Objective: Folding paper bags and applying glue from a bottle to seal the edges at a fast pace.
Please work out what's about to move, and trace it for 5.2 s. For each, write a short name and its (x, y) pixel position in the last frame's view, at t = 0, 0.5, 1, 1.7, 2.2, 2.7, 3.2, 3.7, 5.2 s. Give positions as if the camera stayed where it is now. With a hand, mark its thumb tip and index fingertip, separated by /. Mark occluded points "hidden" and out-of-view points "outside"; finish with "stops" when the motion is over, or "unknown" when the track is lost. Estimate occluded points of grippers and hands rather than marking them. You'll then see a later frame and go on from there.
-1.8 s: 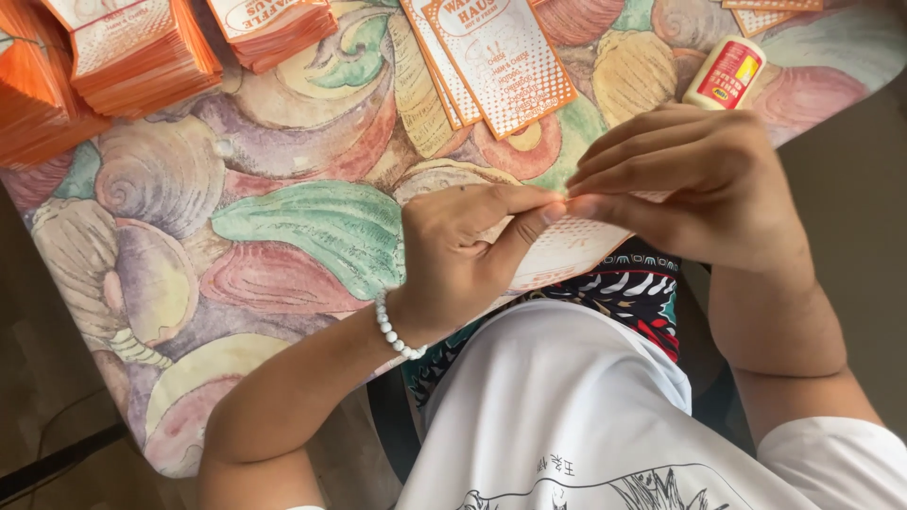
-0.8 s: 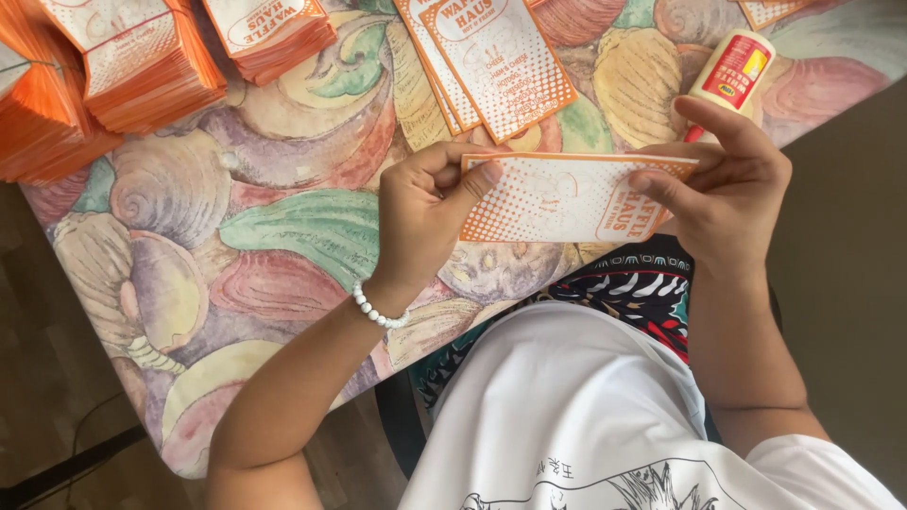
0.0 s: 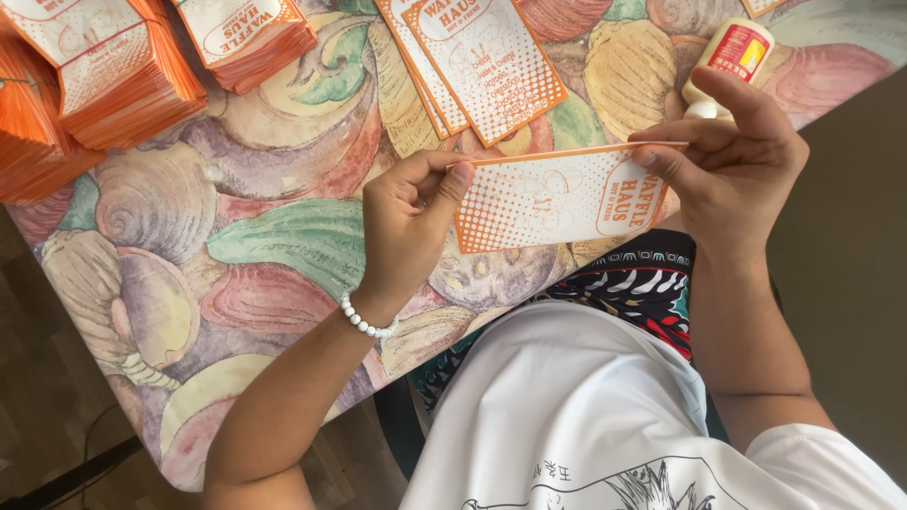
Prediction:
orange and white Waffle Haus paper bag: (561, 197) (558, 191) (547, 190) (561, 190) (586, 198) outside outside outside hidden
orange and white Waffle Haus paper bag: (486, 61) (486, 61) (486, 61) (486, 61) (486, 61) (486, 61) (477, 50) (511, 41) (518, 142)
white glue bottle with red label and nozzle: (730, 64) (730, 64) (730, 64) (730, 64) (730, 64) (730, 64) (730, 64) (730, 64) (843, 96)
left hand: (468, 166)/(473, 172) (465, 163)/(470, 168) (502, 253)/(502, 193) (494, 250)/(502, 198) (523, 277)/(516, 195) (505, 259)/(507, 202) (477, 187)/(468, 131) (464, 169)/(453, 110) (500, 230)/(507, 169)
right hand: (636, 148)/(696, 74) (628, 137)/(680, 68) (559, 138)/(557, 132) (533, 169)/(525, 175) (629, 247)/(679, 182) (704, 18)/(721, 3) (548, 90)/(553, 36) (550, 110)/(560, 117) (840, 86)/(873, 49)

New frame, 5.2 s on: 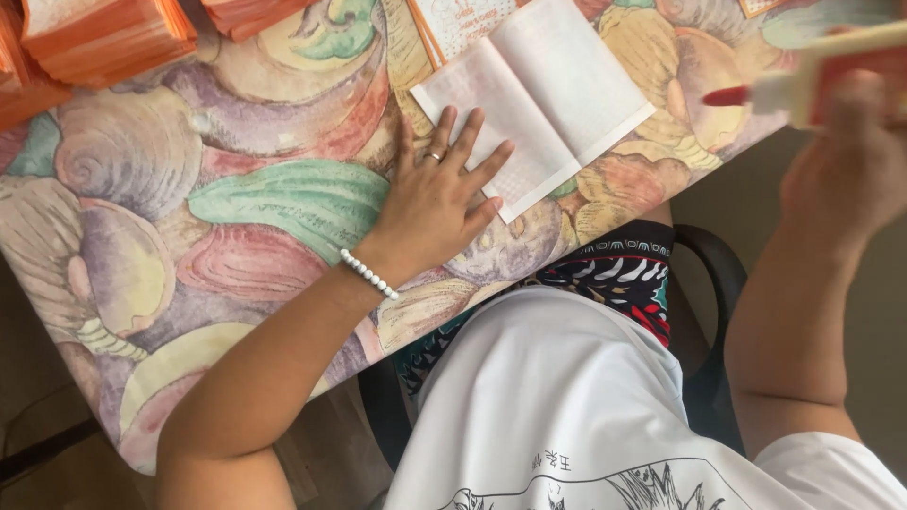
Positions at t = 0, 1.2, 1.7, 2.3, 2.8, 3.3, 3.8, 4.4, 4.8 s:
orange and white Waffle Haus paper bag: (534, 108) (517, 121) (516, 121) (515, 120) (522, 114) (511, 101) (526, 91) (516, 110) (513, 112)
white glue bottle with red label and nozzle: (843, 79) (630, 164) (640, 154) (654, 143) (663, 140) (766, 109) (749, 113) (613, 173) (604, 186)
left hand: (503, 203)/(513, 142) (510, 208)/(514, 145) (508, 208)/(513, 144) (508, 208)/(512, 143) (507, 209)/(512, 145) (515, 200)/(528, 154) (521, 189)/(540, 153) (522, 203)/(545, 151) (519, 206)/(540, 157)
right hand: (836, 74)/(867, 41) (587, 149)/(609, 163) (604, 136)/(618, 150) (618, 127)/(633, 142) (633, 126)/(646, 142) (775, 97)/(769, 96) (704, 115)/(718, 116) (571, 174)/(594, 177) (565, 183)/(589, 185)

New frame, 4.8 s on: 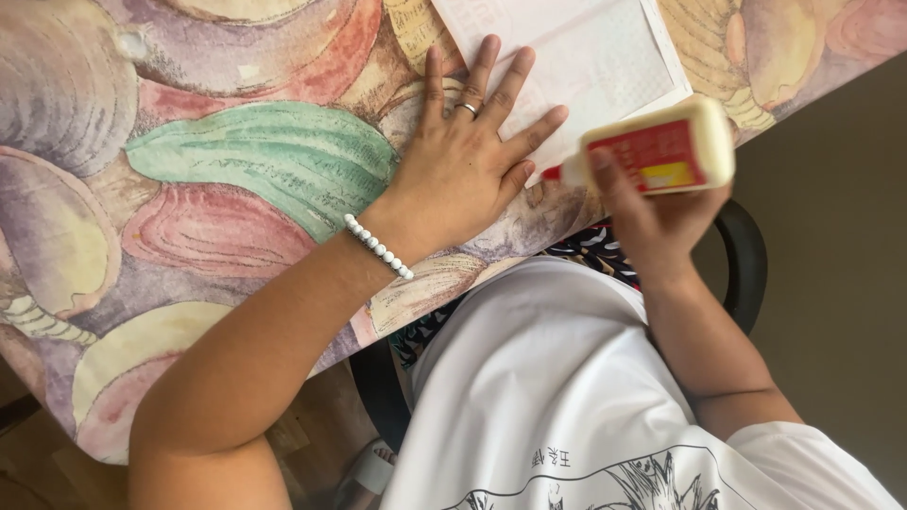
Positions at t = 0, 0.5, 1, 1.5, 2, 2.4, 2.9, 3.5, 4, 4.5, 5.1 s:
orange and white Waffle Haus paper bag: (550, 51) (552, 51) (553, 44) (553, 40) (553, 41) (557, 41) (566, 36) (596, 84) (584, 191) (628, 104) (655, 126)
white glue bottle with red label and nozzle: (652, 153) (668, 139) (737, 130) (801, 104) (817, 89) (843, 12) outside stops
left hand: (539, 171)/(567, 110) (536, 171)/(568, 111) (533, 167)/(569, 107) (535, 167)/(570, 107) (534, 166)/(571, 106) (533, 165)/(568, 112) (512, 150)/(542, 120) (503, 53)/(485, 78) (552, 145)/(565, 153) (533, 111)/(545, 101) (645, 50)/(650, 27)
right hand: (599, 146)/(626, 149) (619, 133)/(647, 135) (692, 108)/(715, 122) (749, 83)/(761, 110) (778, 66)/(798, 83) (796, 8)/(794, 33) (595, 15)/outside (658, 27)/(672, 13) (660, 143)/(674, 78) (711, 50)/outside (725, 76)/outside

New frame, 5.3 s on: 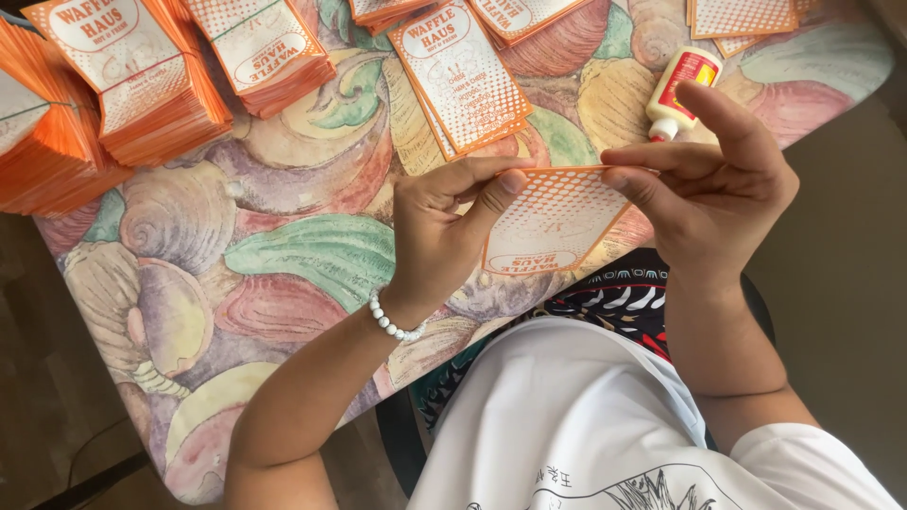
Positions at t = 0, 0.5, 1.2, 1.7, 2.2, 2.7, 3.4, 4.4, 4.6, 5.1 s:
orange and white Waffle Haus paper bag: (553, 218) (549, 253) (519, 183) (599, 195) (611, 171) (563, 170) (508, 168) (534, 185) (568, 193) outside
left hand: (519, 177)/(527, 164) (514, 177)/(516, 169) (446, 126)/(455, 113) (505, 155)/(506, 146) (497, 150)/(497, 141) (477, 162)/(474, 152) (498, 251)/(498, 201) (518, 276)/(525, 216) (532, 301)/(542, 245) (493, 248)/(488, 208)
right hand: (606, 174)/(682, 91) (603, 171)/(656, 97) (585, 210)/(614, 107) (630, 185)/(668, 94) (652, 143)/(702, 79) (598, 115)/(602, 105) (552, 158)/(535, 157) (610, 222)/(647, 172) (602, 233)/(634, 186) outside

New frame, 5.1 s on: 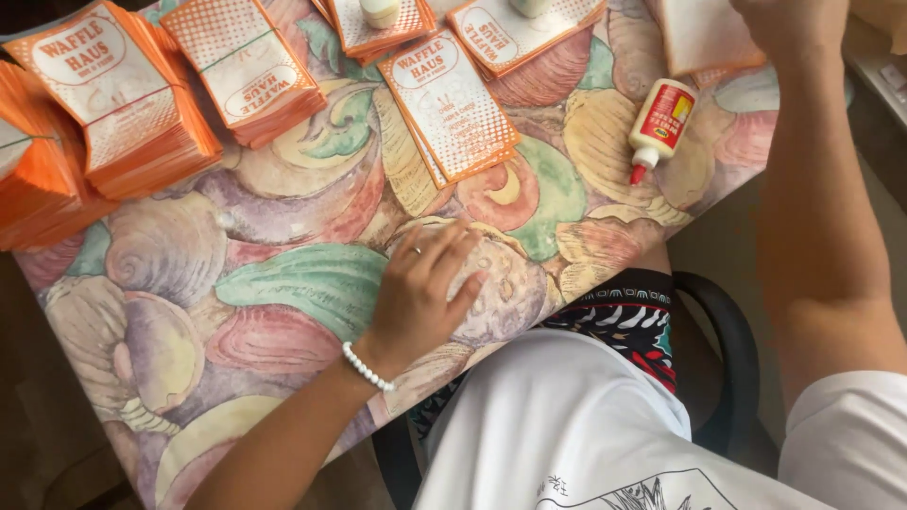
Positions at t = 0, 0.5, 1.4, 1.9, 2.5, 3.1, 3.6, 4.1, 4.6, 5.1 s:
orange and white Waffle Haus paper bag: (706, 28) (711, 82) (711, 82) (711, 82) (711, 82) (711, 82) (711, 82) hidden hidden hidden
orange and white Waffle Haus paper bag: (449, 106) (444, 104) (453, 181) (468, 190) (494, 183) (505, 183) (510, 172) (501, 179) (491, 182) (489, 183)
white glue bottle with red label and nozzle: (662, 120) (662, 120) (662, 120) (662, 120) (662, 120) (657, 112) (777, 117) (775, 178) (569, 251) (611, 211)
left hand: (488, 277)/(482, 238) (466, 238)/(451, 177) (441, 206)/(444, 204) (463, 215)/(462, 218) (447, 208)/(455, 217) (484, 232)/(507, 203) (513, 236)/(536, 200) (498, 255)/(522, 221) (496, 264)/(517, 227) (495, 264)/(519, 226)
right hand: (683, 32)/(674, 21) (500, 136)/(507, 89) (502, 222)/(476, 210) (506, 226)/(524, 206) (558, 155)/(580, 148) (642, 124)/(690, 96) (777, 126)/(755, 86) (777, 180)/(768, 164) (534, 253)/(552, 235) (579, 202)/(595, 195)

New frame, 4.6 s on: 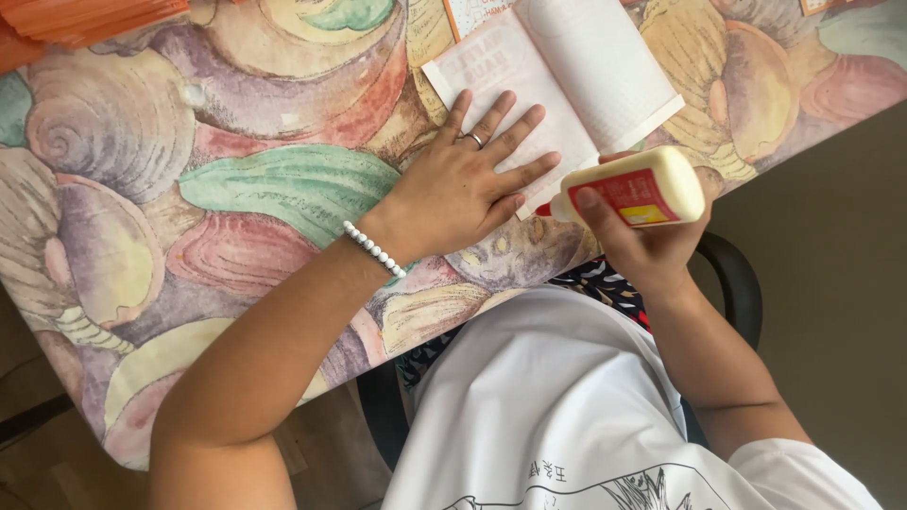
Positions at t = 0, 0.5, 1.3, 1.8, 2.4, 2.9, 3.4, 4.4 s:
orange and white Waffle Haus paper bag: (556, 88) (553, 88) (553, 87) (555, 91) (558, 93) (532, 88) (528, 94) (527, 101)
white glue bottle with red label and nozzle: (629, 193) (689, 148) (633, 182) (633, 168) (753, 115) (837, 125) (639, 187) (623, 182)
left hand: (531, 199)/(562, 157) (528, 199)/(563, 156) (531, 198)/(563, 155) (531, 198)/(564, 155) (537, 200)/(562, 148) (589, 161)/(601, 123) (539, 192)/(559, 154) (520, 205)/(551, 161)
right hand: (584, 190)/(608, 171) (651, 132)/(672, 127) (606, 172)/(631, 157) (615, 155)/(645, 130) (729, 97)/(734, 100) (800, 112)/(801, 100) (594, 180)/(621, 160) (591, 175)/(619, 159)

